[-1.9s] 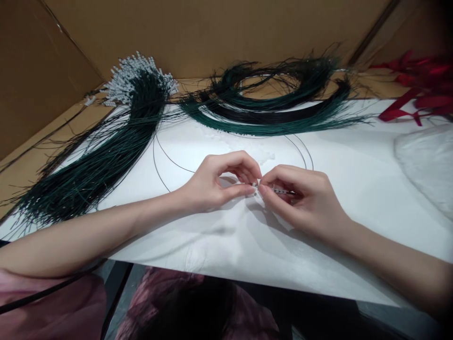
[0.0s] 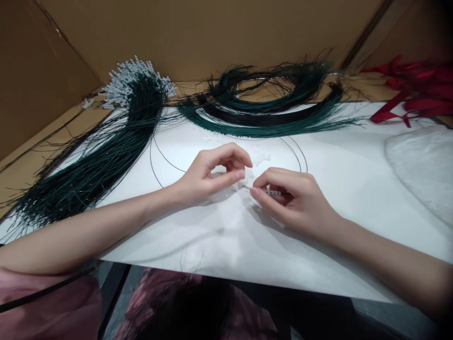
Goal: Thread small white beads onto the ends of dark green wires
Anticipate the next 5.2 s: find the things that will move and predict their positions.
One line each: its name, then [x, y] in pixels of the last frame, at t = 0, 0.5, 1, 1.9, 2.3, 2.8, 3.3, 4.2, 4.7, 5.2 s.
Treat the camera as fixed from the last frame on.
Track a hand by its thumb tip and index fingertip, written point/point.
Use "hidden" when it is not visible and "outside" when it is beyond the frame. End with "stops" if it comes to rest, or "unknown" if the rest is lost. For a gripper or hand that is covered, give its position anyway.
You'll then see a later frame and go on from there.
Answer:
small white bead: hidden [243, 162] [248, 183] [247, 187] [248, 188] [248, 190] [249, 190] [252, 185] [260, 188] hidden
left hand: [250, 176]/[250, 168] [242, 164]/[240, 165] [252, 193]/[247, 175] [249, 196]/[248, 176] [252, 198]/[249, 177] [252, 199]/[250, 178] [253, 198]/[249, 178] [253, 196]/[255, 177] [251, 193]/[254, 180] [251, 193]/[249, 180]

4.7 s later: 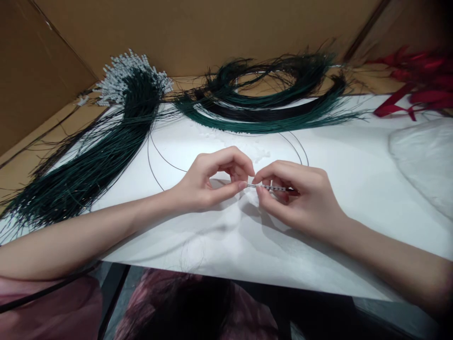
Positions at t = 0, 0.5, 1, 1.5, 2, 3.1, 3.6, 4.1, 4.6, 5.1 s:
small white bead: hidden hidden hidden [235, 154] [232, 148] [244, 184] [245, 185] [247, 185] stops
left hand: [250, 191]/[253, 177] [250, 191]/[248, 177] [242, 157]/[238, 151] [232, 155]/[230, 156] [227, 147]/[229, 148] [253, 191]/[246, 166] stops
right hand: [261, 190]/[261, 191] [264, 191]/[264, 196] [257, 191]/[256, 198] [255, 193]/[255, 199] [253, 190]/[257, 199] [256, 190]/[258, 196] stops

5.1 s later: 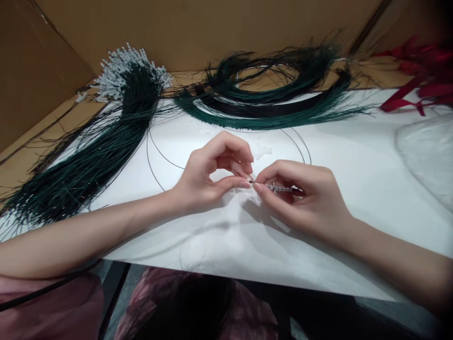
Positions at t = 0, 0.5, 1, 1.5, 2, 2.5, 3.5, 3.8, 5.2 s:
small white bead: [250, 181] [250, 182] [250, 181] [250, 183] [254, 177] [260, 182] hidden hidden hidden
small white bead: hidden hidden hidden hidden hidden hidden [231, 152] [230, 148] [247, 179]
left hand: [257, 191]/[248, 165] [256, 190]/[250, 164] [260, 192]/[250, 166] [260, 196]/[253, 165] [257, 189]/[255, 162] [255, 188]/[253, 167] [228, 153]/[225, 151] [228, 150]/[225, 151] [254, 186]/[247, 172]

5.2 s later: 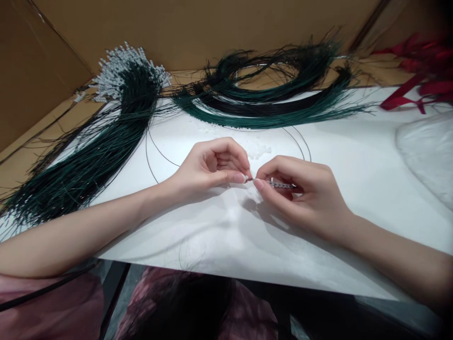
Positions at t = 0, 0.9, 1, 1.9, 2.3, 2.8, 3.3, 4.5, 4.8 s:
pair of dark green wires with white beads: [281, 185] [280, 185] [280, 184] [278, 187] stops
left hand: [253, 185]/[247, 171] [255, 185]/[246, 170] [255, 185]/[246, 170] [255, 191]/[247, 174] [256, 188]/[250, 175] [254, 186]/[251, 174] [252, 184]/[254, 177] [250, 189]/[255, 170] [252, 189]/[258, 169]

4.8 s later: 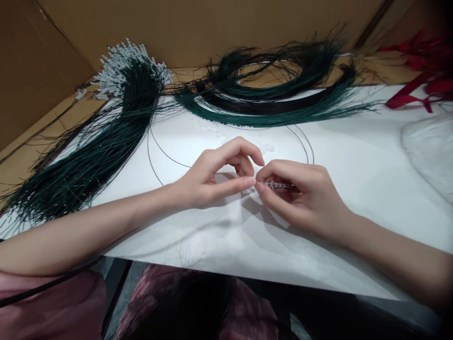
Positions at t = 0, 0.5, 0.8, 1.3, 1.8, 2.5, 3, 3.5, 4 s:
pair of dark green wires with white beads: [279, 185] [278, 187] [279, 185] [277, 179] [280, 181] [276, 184] [269, 172] [256, 174] [259, 174]
left hand: [256, 187]/[262, 167] [257, 189]/[257, 170] [253, 188]/[255, 170] [259, 166]/[248, 178] [265, 167]/[243, 182] [264, 166]/[240, 187] [251, 155]/[229, 181] [253, 186]/[248, 170] [249, 176]/[246, 172]
right hand: [260, 188]/[264, 196] [260, 185]/[262, 196] [260, 186]/[264, 194] [261, 178]/[263, 185] [258, 178]/[258, 181] [256, 182]/[264, 165] [261, 181]/[267, 176] [266, 180]/[274, 191] [264, 187]/[276, 188]

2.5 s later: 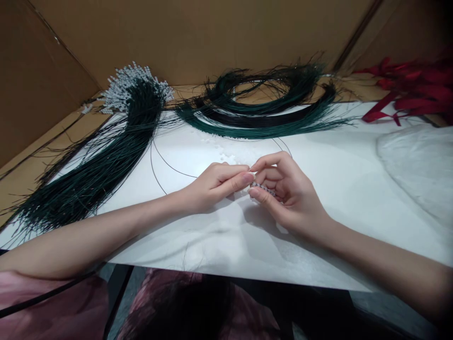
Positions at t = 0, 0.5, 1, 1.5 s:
pair of dark green wires with white beads: [268, 190] [262, 180] [251, 182] [252, 181]
left hand: [256, 175]/[237, 193] [245, 166]/[226, 188] [248, 192]/[243, 178] [244, 184]/[241, 180]
right hand: [251, 189]/[256, 174] [254, 188]/[260, 183] [259, 186]/[266, 196] [257, 193]/[268, 194]

